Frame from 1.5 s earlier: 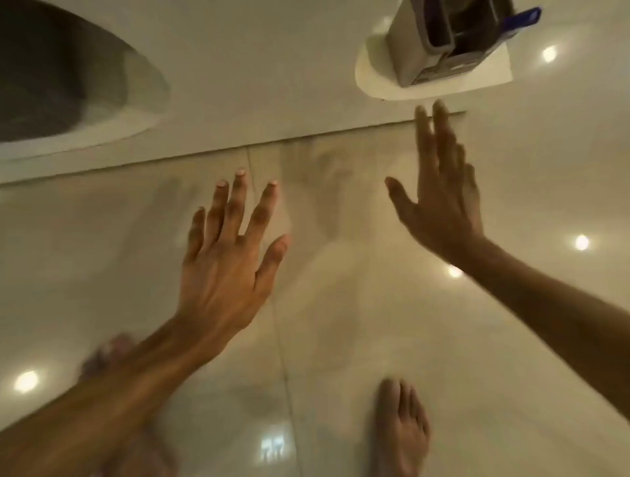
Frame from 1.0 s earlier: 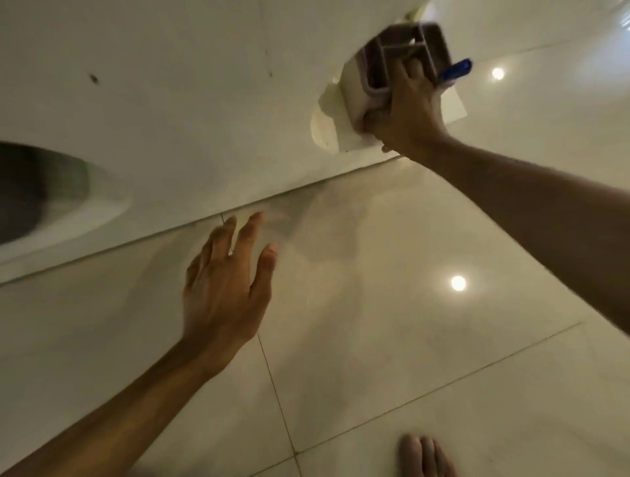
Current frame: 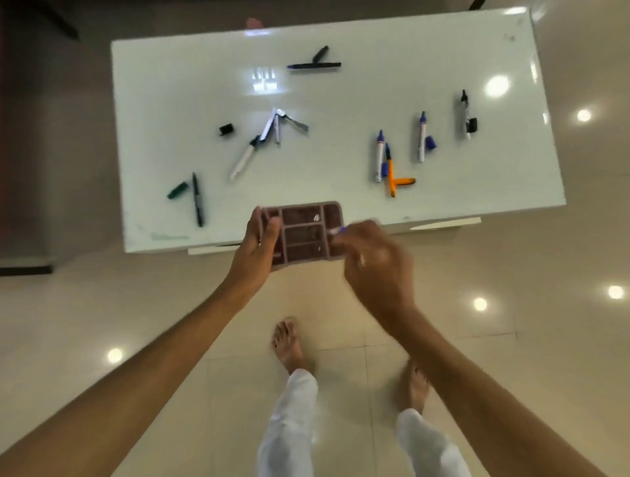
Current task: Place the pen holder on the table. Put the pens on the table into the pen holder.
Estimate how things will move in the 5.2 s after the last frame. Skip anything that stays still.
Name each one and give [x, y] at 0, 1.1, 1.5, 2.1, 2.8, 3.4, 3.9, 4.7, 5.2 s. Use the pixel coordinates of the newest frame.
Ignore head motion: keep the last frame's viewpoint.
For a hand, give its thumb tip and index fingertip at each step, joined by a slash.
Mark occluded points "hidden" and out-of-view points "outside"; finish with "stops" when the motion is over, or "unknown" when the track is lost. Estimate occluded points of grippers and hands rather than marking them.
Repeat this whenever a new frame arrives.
pink pen holder: [302, 234] [306, 164] stops
white marker with black tip: [244, 159] [244, 159] [251, 162] [174, 154] [185, 112] [228, 109] [272, 120] [319, 147] [319, 155]
black marker cap: [226, 129] [226, 129] [226, 129] [222, 111] [214, 83] [249, 91] [284, 112] [328, 138] hidden
left hand: [281, 214]/[275, 211] [235, 144]/[242, 145] [247, 174]/[227, 167] [148, 155]/[154, 157] [147, 104]/[161, 102] [189, 94]/[205, 97] [249, 94]/[262, 121] [180, 159]/[190, 160] [205, 201]/[176, 196]
right hand: [354, 242]/[337, 227] [311, 104]/[312, 101] [266, 107]/[262, 105] [231, 125]/[225, 132] [206, 86]/[204, 82] [240, 87]/[236, 88] [264, 77]/[276, 94] [312, 131]/[317, 127] [300, 125]/[311, 80]

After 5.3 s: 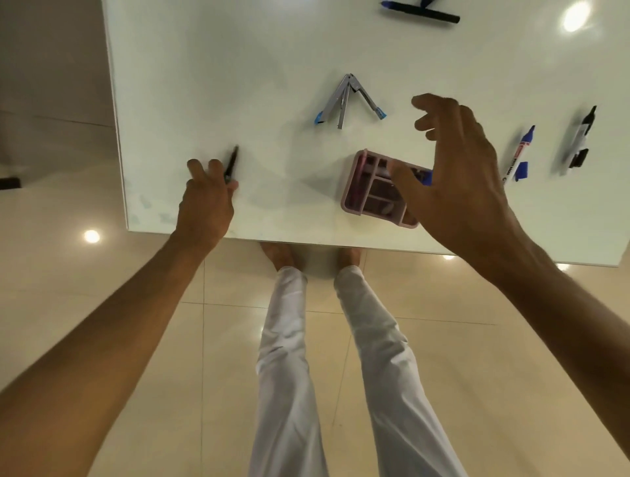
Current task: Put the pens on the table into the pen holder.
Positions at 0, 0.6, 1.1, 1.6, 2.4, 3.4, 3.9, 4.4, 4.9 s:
thin dark green pen: [230, 167] [353, 179] [367, 181] [370, 211] [363, 202] hidden hidden [361, 166] [361, 166]
green pen cap: [216, 167] [313, 193] [307, 206] [335, 190] [341, 179] hidden hidden [367, 157] [367, 157]
orange pen: [463, 199] [463, 199] [463, 199] [463, 199] [463, 199] [463, 199] [494, 199] [582, 180] [561, 158]
orange pen cap: [475, 211] [475, 211] [475, 211] [475, 211] [475, 211] [475, 211] [452, 195] [423, 175] [391, 153]
left hand: [232, 184]/[211, 178] [331, 186]/[337, 186] [315, 172]/[321, 173] [329, 170]/[322, 179] [330, 146]/[318, 161] [454, 140]/[420, 122] [497, 157]/[473, 152] [524, 214]/[501, 182] [433, 146]/[427, 132]
right hand: [395, 167]/[421, 108] [360, 148]/[348, 170] [383, 190]/[368, 164] [367, 205]/[358, 184] [398, 169]/[393, 183] [452, 212]/[484, 200] [476, 214]/[478, 210] [531, 207]/[502, 208] [509, 195]/[483, 227]

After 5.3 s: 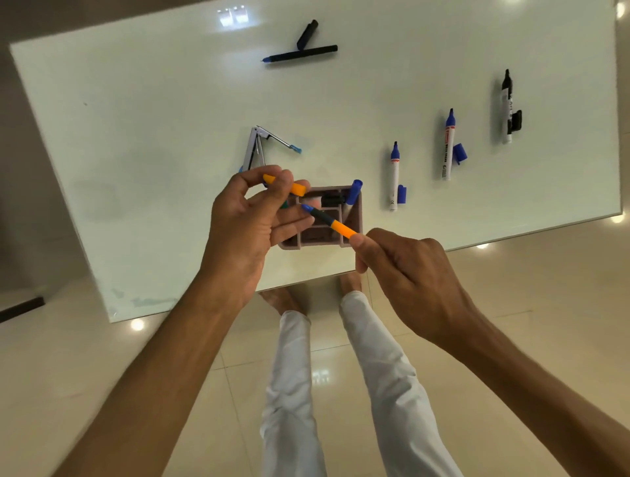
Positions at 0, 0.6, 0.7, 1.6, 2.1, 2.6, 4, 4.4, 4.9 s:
orange pen: [335, 224] [327, 225] [329, 229] [288, 223] [289, 208] stops
orange pen cap: [286, 185] [310, 210] [311, 209] [284, 219] [288, 202] stops
white marker with blue tip: [395, 177] [395, 177] [395, 177] [395, 177] [382, 165] [392, 198] [333, 228] [338, 264] [350, 221]
blue marker cap: [402, 195] [402, 195] [402, 195] [402, 195] [389, 202] [374, 210] [258, 210] [308, 248] [346, 208]
left hand: [284, 175]/[283, 173] [303, 201]/[314, 196] [313, 208]/[318, 201] [289, 219]/[289, 207] [291, 181]/[291, 174] [368, 218]/[360, 183] [267, 190]/[282, 213] [296, 219]/[310, 256] [254, 183]/[278, 202]
right hand: [363, 236]/[363, 268] [342, 236]/[342, 273] [346, 244]/[343, 281] [419, 213]/[426, 207] [376, 186]/[387, 168] [380, 194]/[369, 190] [335, 231]/[323, 204] [321, 257]/[319, 255] [344, 225]/[353, 223]

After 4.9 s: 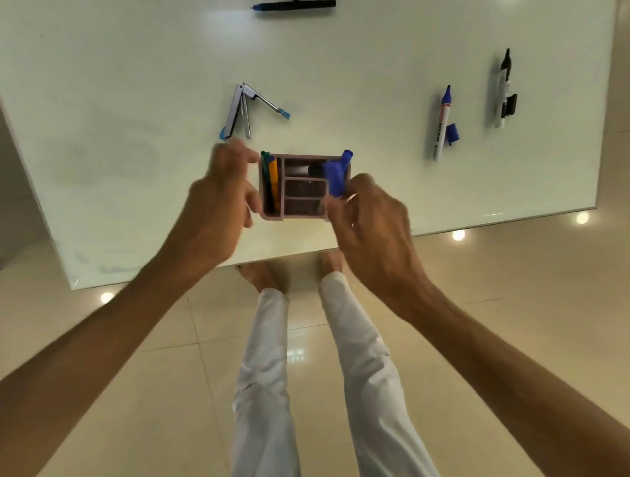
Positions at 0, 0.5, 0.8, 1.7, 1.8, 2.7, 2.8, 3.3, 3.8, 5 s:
white marker with blue tip: [338, 192] [350, 196] [341, 181] stops
blue marker cap: [335, 177] [358, 189] [344, 168] stops
white marker with blue tip: [442, 123] [442, 123] [442, 123] [515, 144] [578, 165] [579, 207] [578, 198] [560, 154] [475, 144] [350, 194]
blue marker cap: [452, 134] [452, 134] [452, 134] [452, 134] [452, 134] [456, 131] [458, 130] [472, 123] [400, 134] [360, 188]
left hand: [236, 136]/[262, 164] [174, 135]/[224, 171] [212, 102]/[259, 146] [326, 54]/[347, 112] [363, 58]/[368, 111] [443, 145]/[446, 142] [432, 150]/[437, 141] [480, 109]/[466, 110] [422, 123]/[408, 145] [259, 73]/[283, 113]
right hand: [332, 193]/[341, 192] [343, 197]/[356, 187] [402, 175]/[414, 160] [576, 117]/[556, 120] [618, 118]/[582, 127] [593, 203]/[556, 190] [588, 195]/[555, 184] [548, 146]/[530, 135] [461, 141]/[468, 151] [345, 198]/[354, 180]

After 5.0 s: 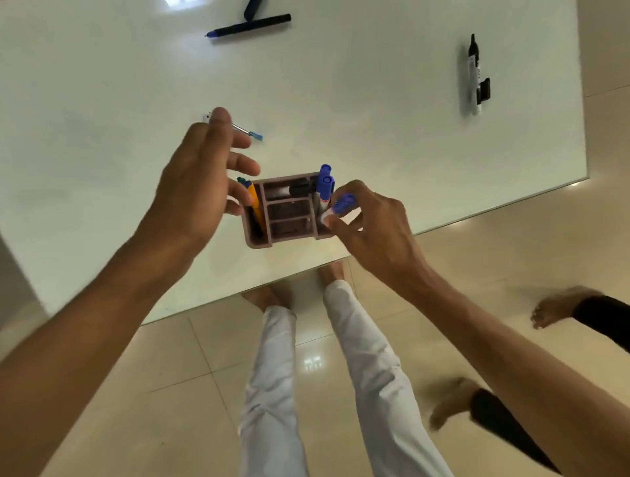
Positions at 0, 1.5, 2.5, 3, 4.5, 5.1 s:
white marker with blue tip: [335, 211] hidden hidden hidden hidden [310, 204]
blue marker cap: [345, 204] hidden hidden hidden hidden [310, 198]
black and white marker: [474, 75] [505, 79] [450, 150] [405, 202] [286, 186] [269, 199]
black marker cap: [484, 89] [312, 180] [327, 145] [341, 201] [301, 185] [272, 201]
left hand: [216, 110]/[250, 144] [348, 86]/[368, 116] [336, 110]/[352, 127] [337, 159]/[342, 206] [183, 161]/[197, 165] [196, 159]/[179, 164]
right hand: [331, 216]/[337, 195] [491, 79]/[460, 73] [438, 143]/[416, 120] [377, 182]/[376, 193] [312, 183]/[310, 177] [274, 143]/[274, 117]

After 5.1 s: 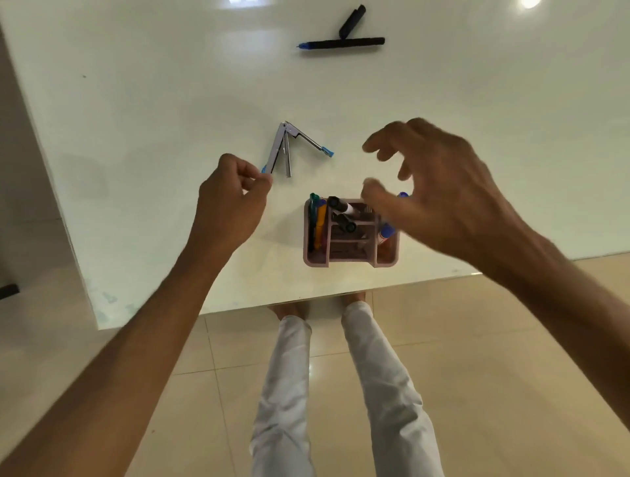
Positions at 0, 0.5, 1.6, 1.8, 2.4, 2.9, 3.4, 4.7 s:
metal stapler with blue tips: [288, 144] [271, 123] [298, 191] [297, 185] [313, 168] [310, 191] [269, 186] [365, 242]
left hand: [271, 168]/[250, 169] [287, 147]/[292, 172] [269, 217]/[292, 243] [264, 201]/[283, 234] [306, 224]/[275, 149] [286, 239]/[272, 154] [274, 202]/[243, 162] [299, 215]/[296, 243]
right hand: [372, 172]/[371, 144] [336, 178]/[357, 107] [302, 217]/[304, 183] [301, 205]/[313, 196] [349, 168]/[323, 165] [354, 163]/[318, 179] [487, 144]/[461, 139] [456, 206]/[436, 199]

